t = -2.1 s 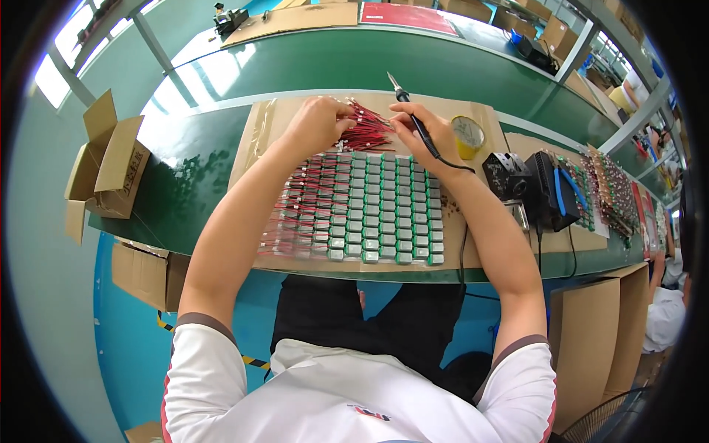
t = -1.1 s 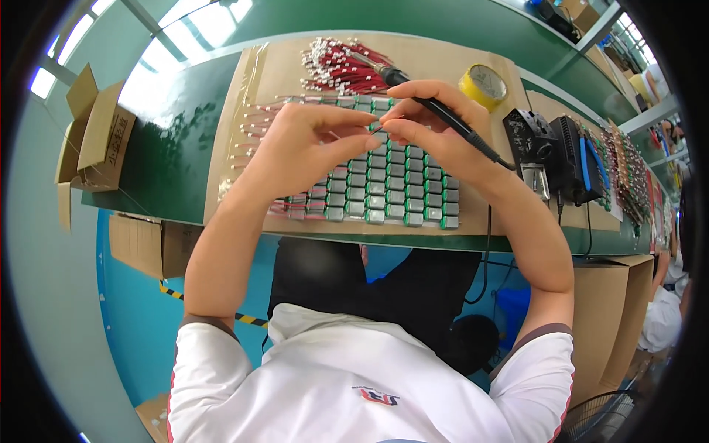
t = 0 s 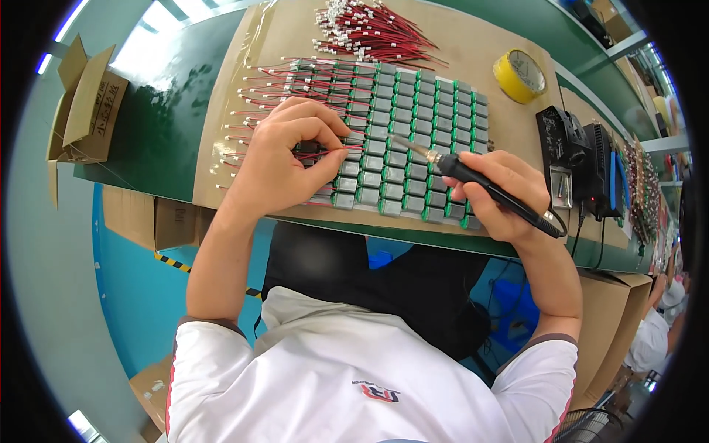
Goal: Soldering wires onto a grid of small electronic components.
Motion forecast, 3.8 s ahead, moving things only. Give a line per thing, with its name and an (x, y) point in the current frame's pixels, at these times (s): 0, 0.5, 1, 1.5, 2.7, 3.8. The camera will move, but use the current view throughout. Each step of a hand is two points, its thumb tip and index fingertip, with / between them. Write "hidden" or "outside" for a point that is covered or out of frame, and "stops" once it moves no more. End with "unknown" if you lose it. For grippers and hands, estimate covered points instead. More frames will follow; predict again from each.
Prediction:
black soldering iron: (471, 176) (455, 186) (452, 189) hidden (468, 164) (389, 139)
right hand: (463, 186)/(463, 152) (451, 197)/(447, 166) (448, 198)/(442, 169) unknown

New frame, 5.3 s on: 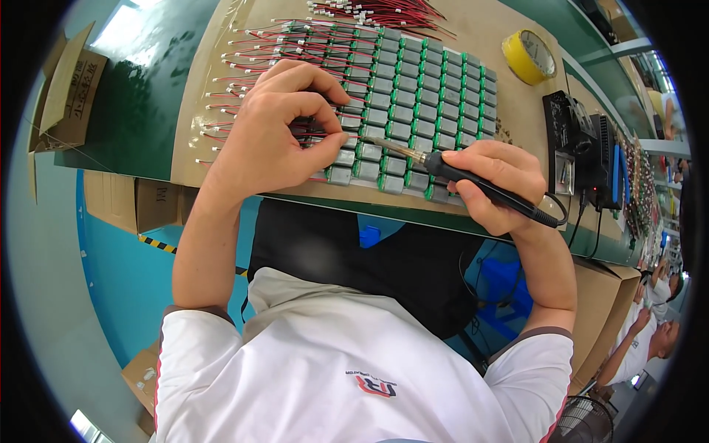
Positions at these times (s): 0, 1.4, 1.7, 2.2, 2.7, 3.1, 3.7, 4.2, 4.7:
black soldering iron: (460, 175) (473, 156) (498, 41) (461, 18) (507, 34) (467, 108) (473, 109) (467, 111) (474, 114)
red and black wire with white plug: (316, 137) (317, 135) (317, 135) (323, 134) (332, 130) (332, 130) hidden hidden hidden
red and black wire with white plug: hidden hidden hidden (408, 15) (447, 22) (406, 112) (396, 101) (382, 116) (338, 118)
left hand: (335, 137)/(327, 133) (333, 137)/(326, 129) (331, 140)/(326, 131) (337, 139)/(332, 136) (335, 138)/(333, 126) (372, 133)/(383, 97) (384, 116)/(382, 109) (377, 125)/(378, 116) (359, 128)/(360, 120)
right hand: (460, 182)/(449, 151) (474, 163)/(465, 129) (474, 39)/(459, 18) (440, 26)/(435, 7) (475, 45)/(473, 15) (438, 131)/(430, 103) (432, 124)/(437, 99) (429, 132)/(428, 102) (448, 126)/(442, 79)

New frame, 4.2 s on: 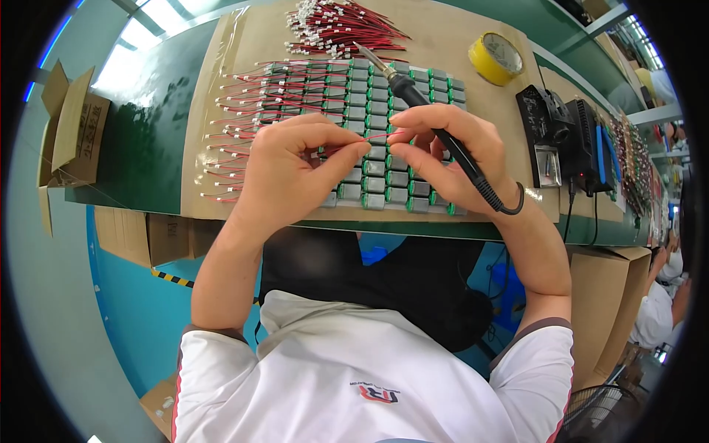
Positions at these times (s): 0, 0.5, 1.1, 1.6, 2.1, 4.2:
black soldering iron: (431, 124) (436, 125) (441, 183) (434, 186) (434, 188) (441, 189)
red and black wire with white plug: (357, 141) (320, 148) (302, 171) stops
left hand: (354, 149)/(355, 141) (340, 154)/(340, 147) (315, 171)/(309, 168) stops
right hand: (401, 149)/(393, 123) (415, 141)/(403, 99) (442, 192)/(429, 165) (437, 193)/(422, 167) (435, 193)/(419, 169) (443, 195)/(427, 171)

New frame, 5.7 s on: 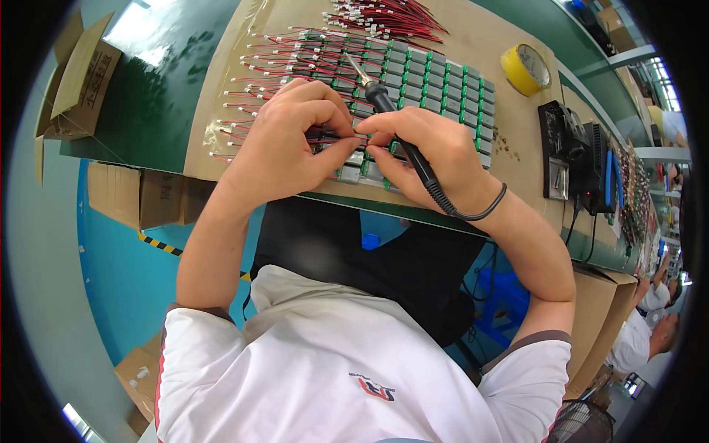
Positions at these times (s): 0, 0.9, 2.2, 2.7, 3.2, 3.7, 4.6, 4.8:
black soldering iron: (401, 135) (459, 193) (453, 195) (455, 196) (460, 193) (501, 55) (482, 36) (491, 60)
red and black wire with white plug: hidden hidden hidden hidden hidden hidden (423, 18) (423, 46)
left hand: (344, 143)/(340, 134) (339, 150)/(331, 148) (335, 153)/(331, 146) (335, 153)/(331, 147) (335, 153)/(331, 147) (338, 151)/(331, 148) (341, 155)/(336, 150) (340, 148)/(339, 132)
right hand: (379, 146)/(364, 124) (455, 199)/(449, 172) (451, 199)/(443, 176) (453, 199)/(445, 176) (456, 197)/(449, 171) (476, 52)/(461, 27) (452, 33)/(447, 11) (459, 59)/(455, 37)

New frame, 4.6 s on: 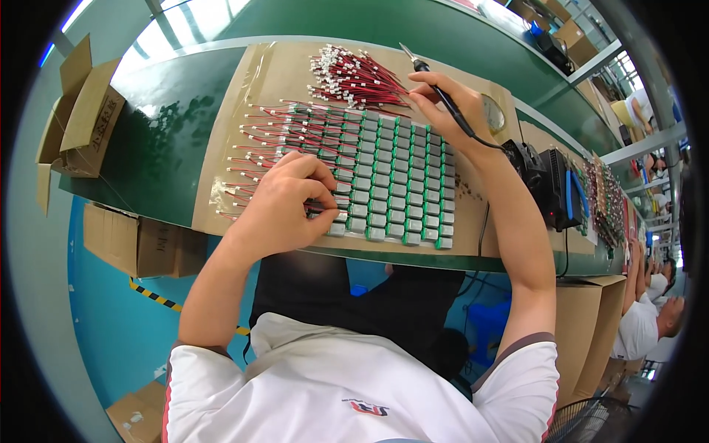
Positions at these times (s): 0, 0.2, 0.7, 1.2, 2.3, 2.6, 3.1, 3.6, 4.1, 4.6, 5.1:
black soldering iron: (440, 94) (446, 117) (408, 190) (417, 187) (428, 236) (426, 236) (426, 237) (425, 239) (433, 231) (385, 210) (376, 214)
red and black wire with white plug: (390, 85) (390, 114) (369, 198) (346, 197) (309, 217) stops
left hand: (328, 212)/(324, 208) (327, 206)/(326, 193) (363, 205)/(366, 197) (359, 202)/(363, 191) (321, 218)/(315, 215) (320, 219)/(315, 216) (321, 218)/(315, 215) (320, 218)/(315, 215) (323, 217)/(317, 214) (322, 218)/(319, 212) (329, 219)/(325, 209)
right hand: (414, 95)/(409, 76) (420, 120)/(415, 103) (386, 202)/(382, 184) (389, 198)/(389, 182) (423, 242)/(417, 219) (421, 243)/(415, 220) (421, 243)/(415, 222) (419, 245)/(414, 224) (427, 238)/(421, 214) (366, 220)/(357, 203) (361, 218)/(350, 207)

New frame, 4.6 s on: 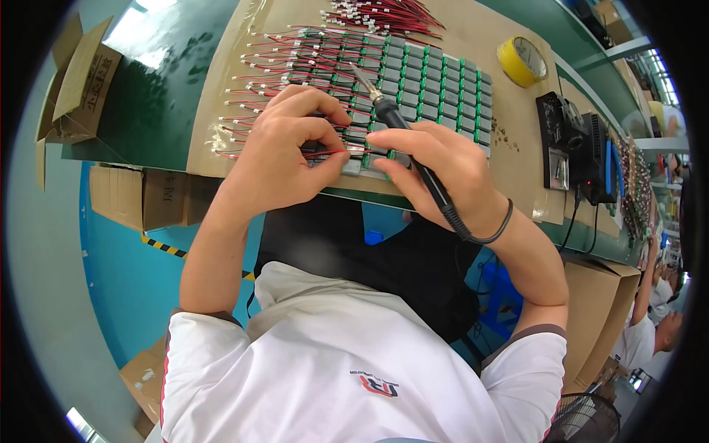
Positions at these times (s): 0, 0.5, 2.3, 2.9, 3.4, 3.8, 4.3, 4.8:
black soldering iron: (410, 150) (400, 154) (450, 212) (487, 158) (465, 34) (450, 25) (473, 23) (468, 15)
red and black wire with white plug: (321, 153) (325, 154) (320, 162) (322, 163) (322, 164) (325, 164) (320, 161) (304, 163)
left hand: (334, 156)/(330, 150) (342, 158)/(337, 146) (339, 164)/(331, 162) (336, 165)/(330, 158) (337, 165)/(332, 162) (338, 165)/(333, 163) (348, 172)/(343, 146) (372, 18)/outside
right hand: (386, 161)/(377, 138) (381, 158)/(368, 143) (445, 215)/(438, 190) (479, 163)/(478, 128) (441, 33)/(432, 16) (438, 35)/(425, 15) (451, 29)/(446, 5) (448, 22)/outside

